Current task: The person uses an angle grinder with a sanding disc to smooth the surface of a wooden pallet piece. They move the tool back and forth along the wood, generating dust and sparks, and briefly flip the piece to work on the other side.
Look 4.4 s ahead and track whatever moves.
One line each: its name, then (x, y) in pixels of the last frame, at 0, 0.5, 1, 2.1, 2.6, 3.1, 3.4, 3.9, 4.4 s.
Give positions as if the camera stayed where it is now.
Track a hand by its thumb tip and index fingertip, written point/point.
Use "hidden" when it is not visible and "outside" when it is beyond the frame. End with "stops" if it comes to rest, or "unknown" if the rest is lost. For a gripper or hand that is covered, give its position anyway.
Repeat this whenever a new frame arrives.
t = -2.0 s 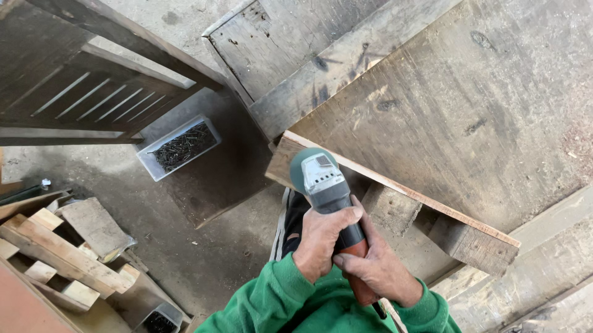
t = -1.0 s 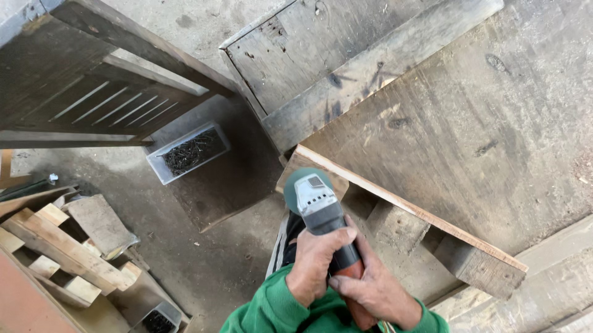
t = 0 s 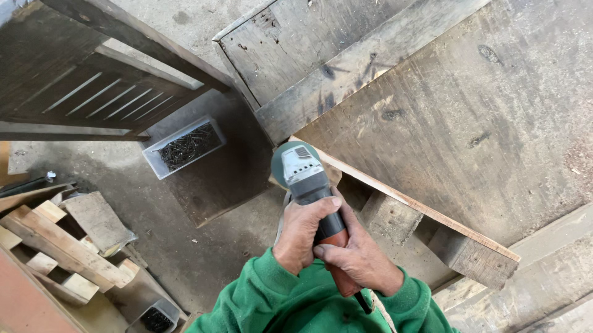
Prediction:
angle grinder with green sanding disc: (317, 203) (342, 232) (342, 253) (388, 258) (417, 266) (435, 274) (416, 263) (404, 268) (411, 282)
left hand: (330, 203)/(329, 195) (363, 240)/(358, 228) (363, 271)/(360, 257) (408, 274)/(403, 259) (441, 288)/(432, 276) (457, 300)/(449, 286) (435, 291)/(428, 274) (424, 294)/(417, 281) (434, 311)/(428, 299)
right hand: (321, 252)/(332, 193) (343, 287)/(357, 227) (345, 313)/(360, 246) (380, 313)/(404, 255) (402, 318)/(431, 270) (409, 314)/(440, 283) (394, 307)/(417, 273) (378, 311)/(412, 277) (383, 325)/(414, 292)

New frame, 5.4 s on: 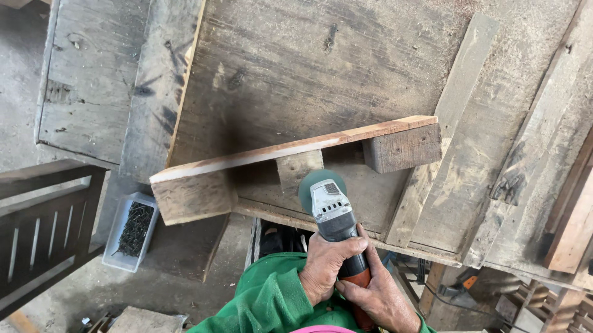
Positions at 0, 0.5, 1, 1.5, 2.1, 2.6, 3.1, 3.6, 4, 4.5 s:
angle grinder with green sanding disc: (338, 228) (341, 238) (347, 228) (370, 195) (365, 205) (348, 200) (352, 209) (360, 212) (357, 210) (350, 219)
left hand: (362, 243)/(357, 232) (364, 251)/(360, 238) (372, 247)/(368, 239) (394, 234)/(390, 215) (393, 239)/(380, 217) (376, 217)/(365, 204) (383, 212)/(374, 205) (390, 221)/(362, 215) (393, 219)/(384, 230) (378, 239)/(365, 226)
right hand: (339, 285)/(358, 225) (345, 294)/(359, 228) (352, 281)/(365, 223) (359, 219)/(394, 171) (354, 259)/(383, 205) (354, 257)/(364, 194) (365, 245)/(362, 197) (379, 260)/(360, 236) (382, 251)/(362, 237) (351, 279)/(361, 217)

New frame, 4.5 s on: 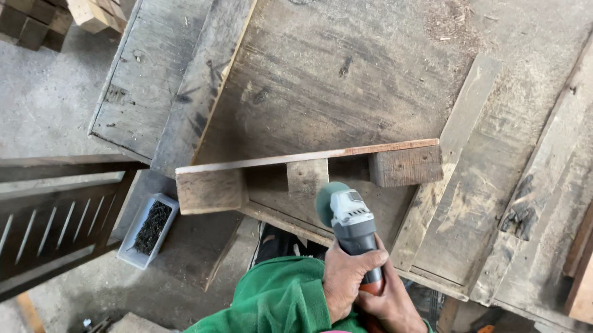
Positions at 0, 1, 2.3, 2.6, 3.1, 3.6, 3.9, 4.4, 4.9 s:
angle grinder with green sanding disc: (357, 237) (280, 227) (297, 239) (304, 252) (312, 259) (318, 261) (317, 262) (342, 254) (318, 243)
left hand: (382, 256)/(371, 244) (297, 238)/(301, 234) (315, 252)/(316, 244) (322, 268)/(322, 256) (327, 279)/(327, 263) (335, 282)/(334, 265) (338, 282)/(337, 267) (364, 276)/(361, 260) (340, 259)/(338, 247)
right hand: (356, 295)/(369, 239) (274, 277)/(306, 220) (292, 293)/(321, 232) (298, 305)/(327, 246) (304, 312)/(333, 255) (313, 314)/(339, 254) (321, 315)/(340, 253) (344, 312)/(365, 247) (319, 301)/(344, 237)

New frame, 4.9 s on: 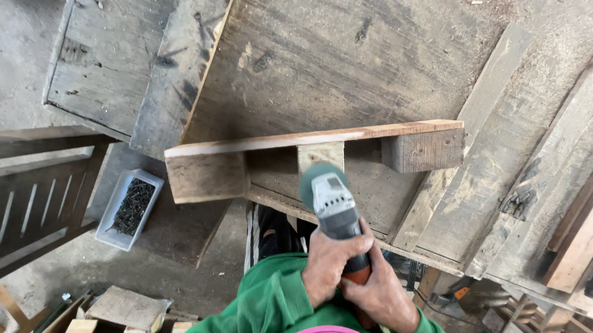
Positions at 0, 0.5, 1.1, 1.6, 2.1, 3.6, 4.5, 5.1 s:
angle grinder with green sanding disc: (340, 223) (335, 212) (341, 213) (350, 206) (339, 212) (322, 196) (394, 191) (418, 191)
left hand: (367, 241)/(362, 227) (361, 231)/(353, 216) (365, 226)/(357, 211) (377, 229)/(370, 215) (364, 227)/(358, 211) (345, 201)/(340, 189) (421, 204)/(411, 190) (447, 208)/(440, 197)
right hand: (342, 282)/(364, 217) (337, 271)/(359, 207) (339, 266)/(361, 206) (348, 267)/(371, 205) (342, 268)/(360, 201) (333, 248)/(344, 176) (395, 244)/(414, 185) (411, 242)/(440, 188)

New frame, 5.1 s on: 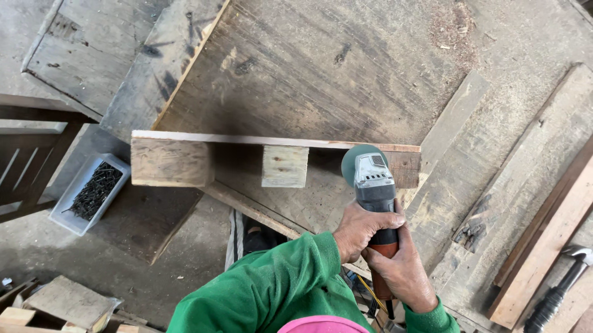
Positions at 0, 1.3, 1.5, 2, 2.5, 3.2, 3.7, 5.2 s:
angle grinder with green sanding disc: (376, 202) (405, 201) (420, 203) (373, 193) (290, 210) (272, 238) (286, 239) (345, 199)
left hand: (400, 219)/(396, 210) (428, 214)/(421, 204) (443, 220)/(434, 210) (395, 207)/(391, 197) (309, 225)/(305, 212) (290, 257)/(291, 240) (305, 256)/(305, 240) (369, 216)/(366, 212)
right hand: (365, 250)/(397, 201) (393, 246)/(421, 202) (405, 247)/(437, 205) (362, 241)/(390, 188) (284, 267)/(310, 207) (249, 287)/(296, 231) (270, 290)/(308, 234) (334, 248)/(366, 202)

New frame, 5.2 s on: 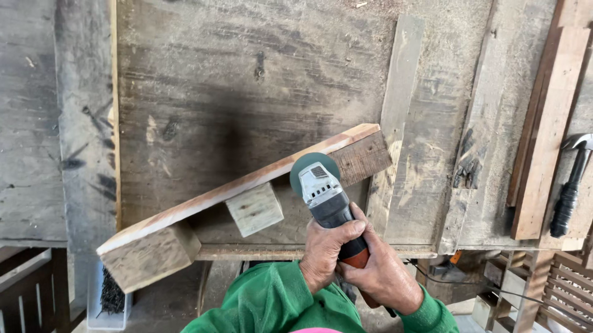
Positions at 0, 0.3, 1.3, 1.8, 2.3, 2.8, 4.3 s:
angle grinder with green sanding disc: (333, 212) (360, 202) (413, 180) (383, 181) (403, 177) (391, 182) (402, 205)
left hand: (361, 225)/(358, 217) (388, 214)/(384, 206) (446, 186)/(429, 174) (414, 186)/(396, 178) (435, 184)/(415, 174) (424, 189)/(402, 179) (428, 216)/(414, 201)
right hand: (341, 266)/(356, 201) (367, 254)/(379, 192) (419, 228)/(426, 173) (399, 230)/(391, 175) (415, 223)/(406, 174) (407, 232)/(396, 175) (404, 253)/(415, 196)

